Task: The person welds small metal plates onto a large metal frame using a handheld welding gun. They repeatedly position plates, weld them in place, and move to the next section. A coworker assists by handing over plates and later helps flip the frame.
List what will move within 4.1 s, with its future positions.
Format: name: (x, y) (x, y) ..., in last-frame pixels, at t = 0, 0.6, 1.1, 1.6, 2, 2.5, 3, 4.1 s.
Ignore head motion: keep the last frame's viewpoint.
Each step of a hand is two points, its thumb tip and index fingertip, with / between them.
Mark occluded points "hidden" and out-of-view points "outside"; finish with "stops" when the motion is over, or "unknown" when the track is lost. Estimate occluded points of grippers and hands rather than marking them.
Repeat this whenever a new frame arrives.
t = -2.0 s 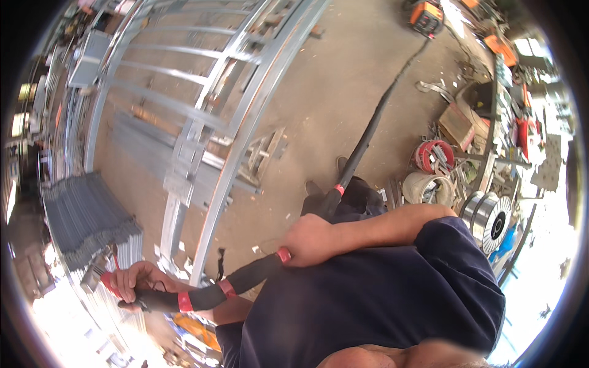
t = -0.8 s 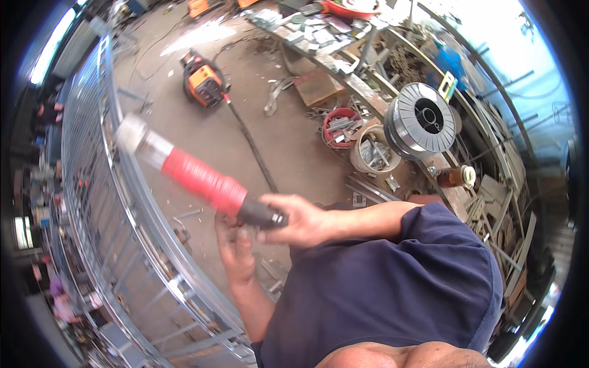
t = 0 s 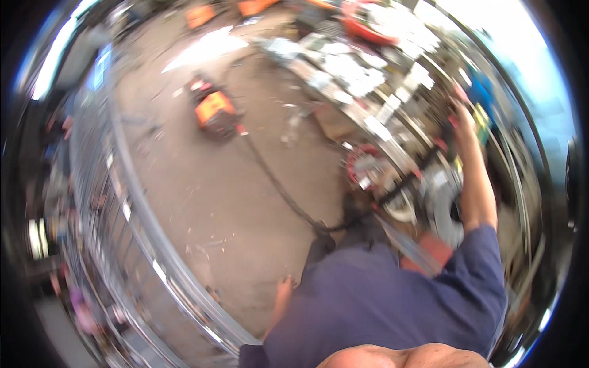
red and black welding gun with cable: (458, 96) (423, 133) (422, 137) (383, 165) hidden hidden hidden hidden
left hand: (288, 274)/(289, 275) (305, 297)/(301, 301) (297, 292)/(295, 296) (205, 261)/(189, 264) (196, 263)/(181, 269) (196, 250)/(193, 257) (143, 190)/(151, 188) (113, 92)/(115, 93)
right hand: (452, 101)/(449, 95) (422, 129)/(422, 129) (421, 137)/(425, 142) (376, 163)/(381, 159) (294, 204)/(299, 197) (219, 158)/(227, 157) (188, 136)/(191, 133) (174, 69)/(177, 69)

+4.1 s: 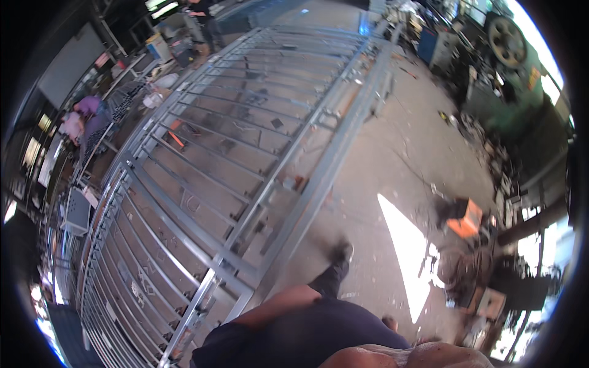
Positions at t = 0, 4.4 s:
left hand: (314, 302)/(315, 301) (356, 3)/(359, 2)
right hand: (376, 321)/(377, 320) outside

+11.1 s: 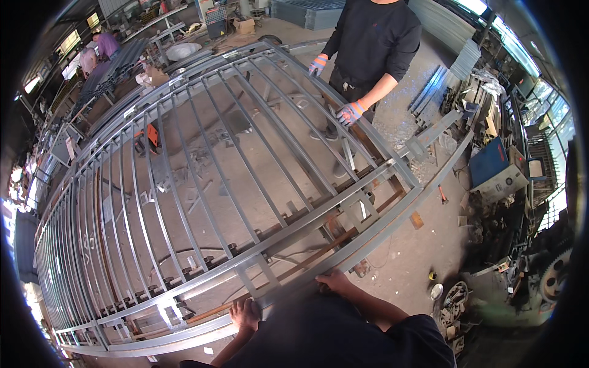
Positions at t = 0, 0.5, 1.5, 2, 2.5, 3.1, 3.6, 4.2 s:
left hand: (255, 305)/(250, 301) (255, 302)/(251, 298) outside outside (240, 360)/(248, 353) (237, 365)/(244, 365) outside (229, 361)/(230, 355)
right hand: (316, 278)/(319, 282) (324, 305)/(319, 304) (295, 367)/(292, 362) outside/(268, 367) (251, 356)/(255, 356) outside/(257, 364) outside/(239, 367) (220, 366)/(224, 362)

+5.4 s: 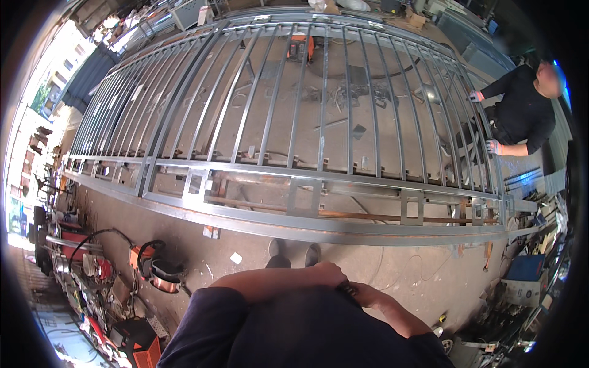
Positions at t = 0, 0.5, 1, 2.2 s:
left hand: (337, 286)/(338, 284) (325, 284)/(327, 281) (298, 272)/(299, 269) (270, 272)/(279, 270)
right hand: (342, 296)/(339, 288) (330, 284)/(329, 279) (302, 273)/(303, 269) (305, 287)/(306, 282)

